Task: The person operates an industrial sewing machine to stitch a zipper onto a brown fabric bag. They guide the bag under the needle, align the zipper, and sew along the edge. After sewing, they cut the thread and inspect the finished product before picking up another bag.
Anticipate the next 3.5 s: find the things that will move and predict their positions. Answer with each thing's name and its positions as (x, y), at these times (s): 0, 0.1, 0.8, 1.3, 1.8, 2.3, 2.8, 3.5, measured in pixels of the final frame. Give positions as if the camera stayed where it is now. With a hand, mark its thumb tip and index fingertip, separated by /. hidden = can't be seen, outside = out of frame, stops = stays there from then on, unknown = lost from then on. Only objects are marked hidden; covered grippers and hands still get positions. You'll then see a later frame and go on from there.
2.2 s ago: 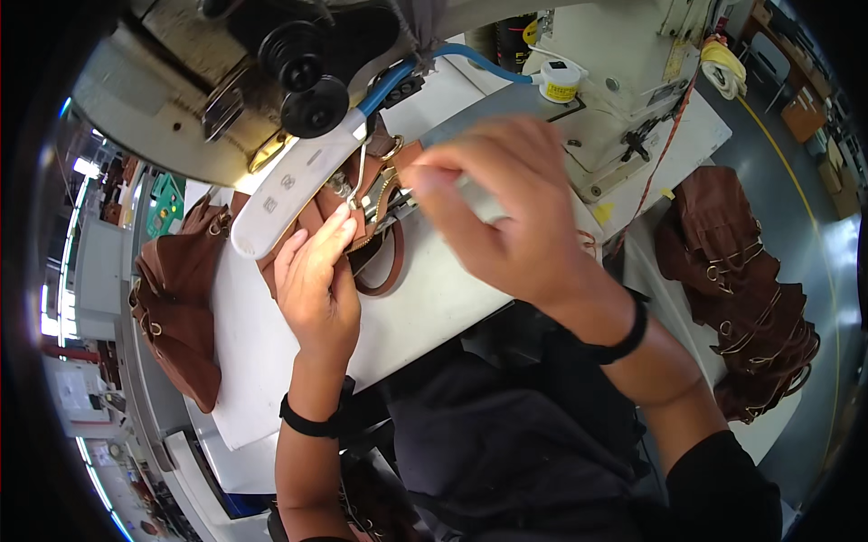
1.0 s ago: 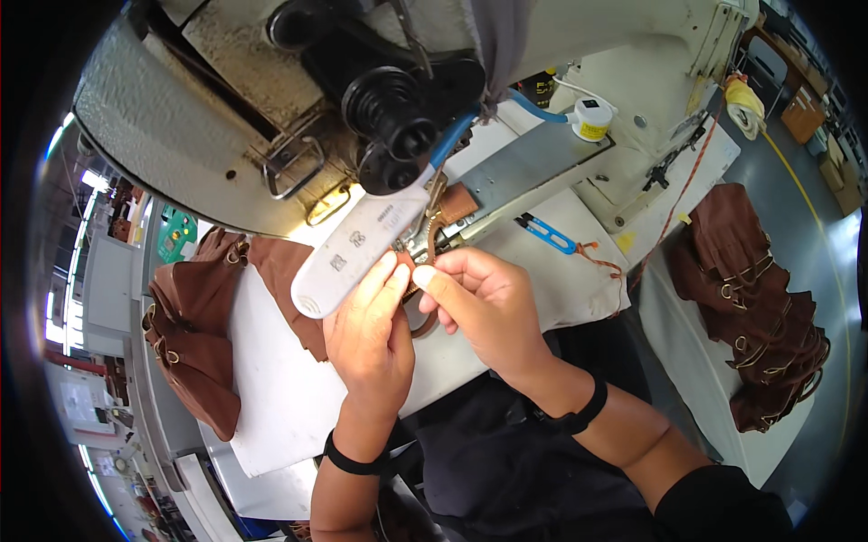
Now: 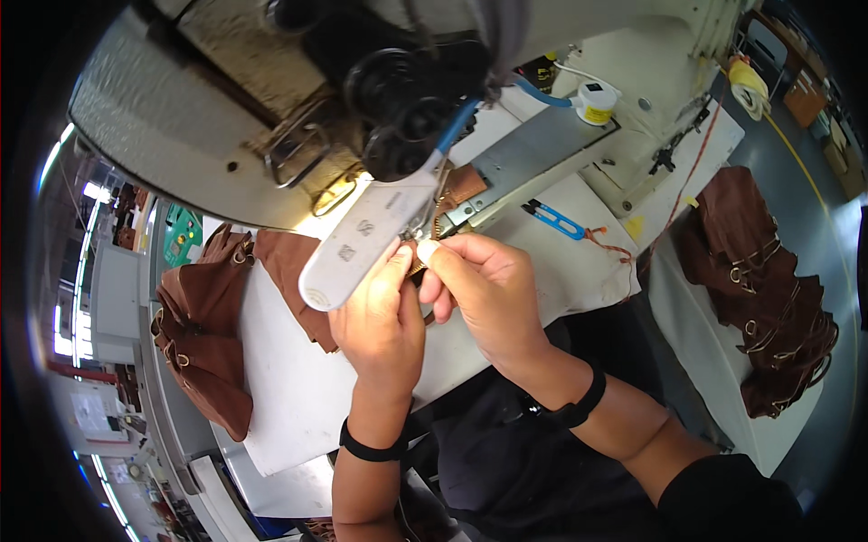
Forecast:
right hand: (430, 247)/(422, 266) (432, 247)/(422, 264) (436, 250)/(434, 264) (426, 235)/(433, 253) (427, 228)/(448, 248) (425, 200)/(433, 222) (426, 219)/(441, 229) (425, 217)/(430, 218)

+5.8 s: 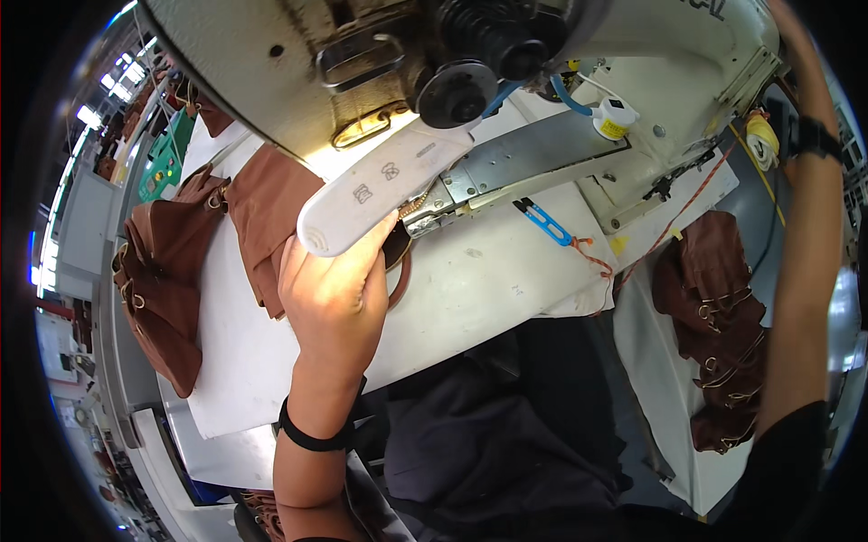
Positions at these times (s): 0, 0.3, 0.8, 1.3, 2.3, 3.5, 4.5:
brown fabric bag with zipper: (274, 224) (268, 231) (270, 231) (275, 210) (303, 280) (391, 377) (386, 369)
sewing machine handwheel: (773, 38) (777, 55) (783, 63) (748, 28) (776, 31) hidden hidden
left hand: (364, 239)/(384, 216) (360, 235)/(384, 212) (366, 237)/(387, 213) (374, 247)/(389, 222) (385, 202)/(412, 158) (364, 220)/(373, 228) (369, 220)/(380, 223)
right hand: outside/(757, 1) (783, 43)/(776, 47) (789, 67)/(760, 60) (761, 11)/(757, 28) (451, 176)/(441, 176) (427, 319)/(411, 287) (424, 315)/(449, 339)

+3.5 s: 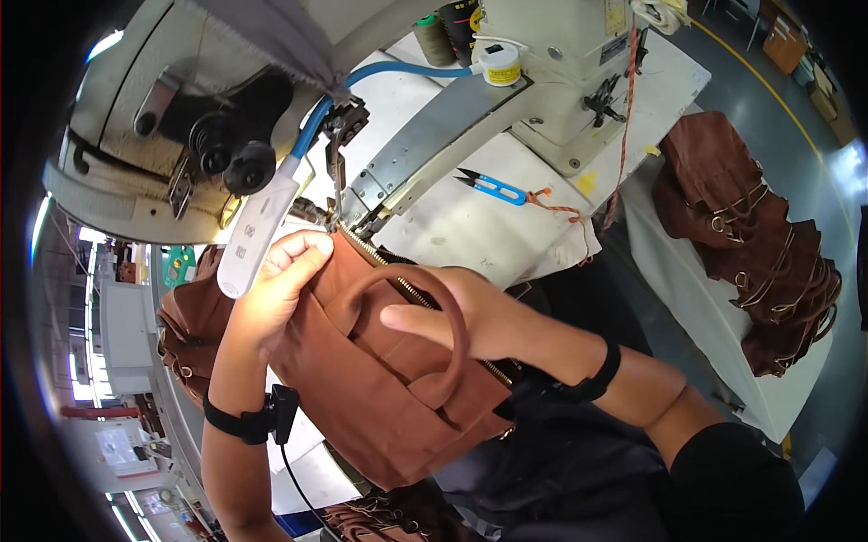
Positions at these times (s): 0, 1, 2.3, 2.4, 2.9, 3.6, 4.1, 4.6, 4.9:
brown fabric bag with zipper: (380, 373) (373, 367) (357, 340) (365, 338) (380, 349) (356, 356) (345, 343) (350, 336) (387, 400)
left hand: (324, 245)/(336, 248) (328, 244)/(340, 243) (318, 195)/(331, 188) (325, 192)/(336, 183) (331, 340)/(315, 319) (442, 380)/(441, 382) (441, 382)/(443, 384) (434, 397)/(421, 380) (425, 330)/(405, 286)
right hand: (386, 315)/(377, 290) (389, 312)/(423, 327) (376, 251)/(376, 251) (377, 247)/(382, 255) (455, 321)/(463, 332) (441, 350)/(463, 369) (441, 358)/(466, 378) (437, 377)/(464, 392) (432, 371)/(469, 379)

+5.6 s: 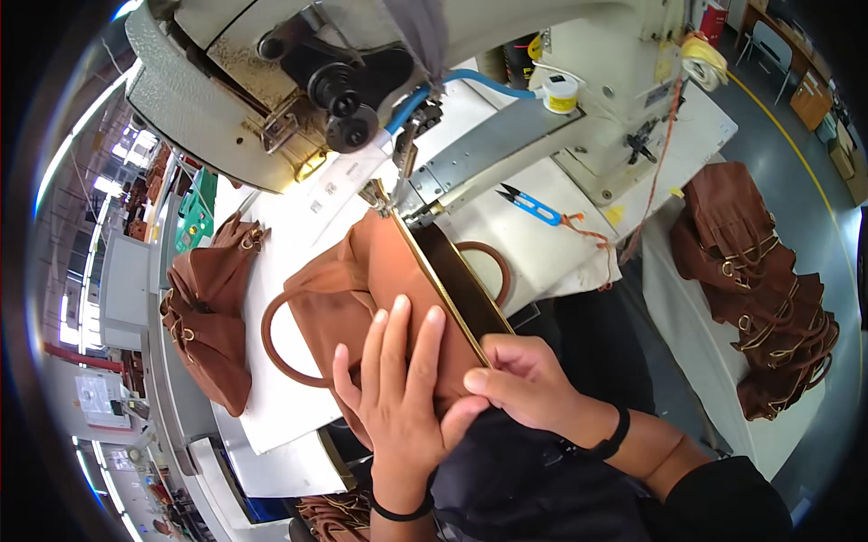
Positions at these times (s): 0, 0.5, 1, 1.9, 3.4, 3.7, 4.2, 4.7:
brown fabric bag with zipper: (380, 291) (371, 290) (362, 284) (303, 257) (304, 259) (300, 255) (296, 257) (290, 264)
left hand: (494, 391)/(430, 314) (491, 385)/(415, 306) (471, 349)/(401, 273) (429, 294)/(388, 252) (385, 255)/(385, 237) (380, 249)/(380, 232) (380, 238)/(377, 225) (378, 236)/(373, 222)
right hand: (465, 373)/(493, 389) (461, 367)/(494, 379) (448, 325)/(474, 344) (412, 264)/(439, 286) (402, 229)/(400, 247) (401, 226)/(398, 245) (413, 198)/(410, 204) (401, 197)/(402, 211)

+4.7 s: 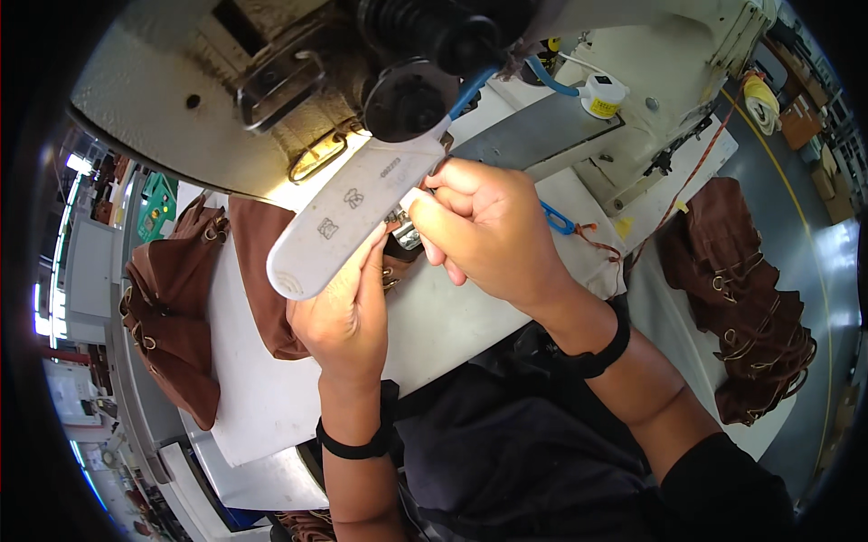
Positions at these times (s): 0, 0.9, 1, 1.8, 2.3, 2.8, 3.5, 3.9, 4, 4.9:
brown fabric bag with zipper: (269, 278) (283, 296) (278, 294) (280, 262) (279, 244) (275, 268) (273, 281) (266, 290) (263, 291) (270, 253)
right hand: (413, 199)/(411, 215) (406, 195)/(398, 203) (404, 194)/(395, 201) (603, 211)/(577, 161) unknown

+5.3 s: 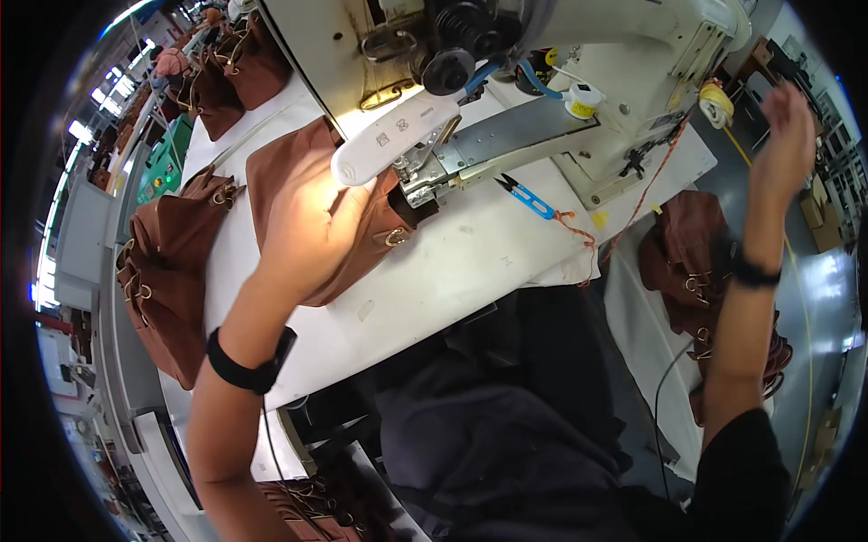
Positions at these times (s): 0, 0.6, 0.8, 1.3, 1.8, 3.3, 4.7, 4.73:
brown fabric bag with zipper: (305, 196) (342, 270) (394, 308) (427, 315) (427, 310) (426, 297) stops
left hand: (372, 184)/(377, 161) (384, 170)/(368, 183) (387, 183)/(371, 203) (375, 188)/(379, 190) (429, 209)/(411, 211) (424, 208)/(417, 153) (409, 206)/(405, 147) (411, 205)/(403, 154)
right hand: (786, 98)/(771, 84) (419, 236)/(420, 252) (448, 211)/(445, 227) (453, 210)/(452, 209) (449, 200)/(460, 199) (447, 172)/(451, 158) (443, 172)/(447, 169) (443, 171)/(447, 169)

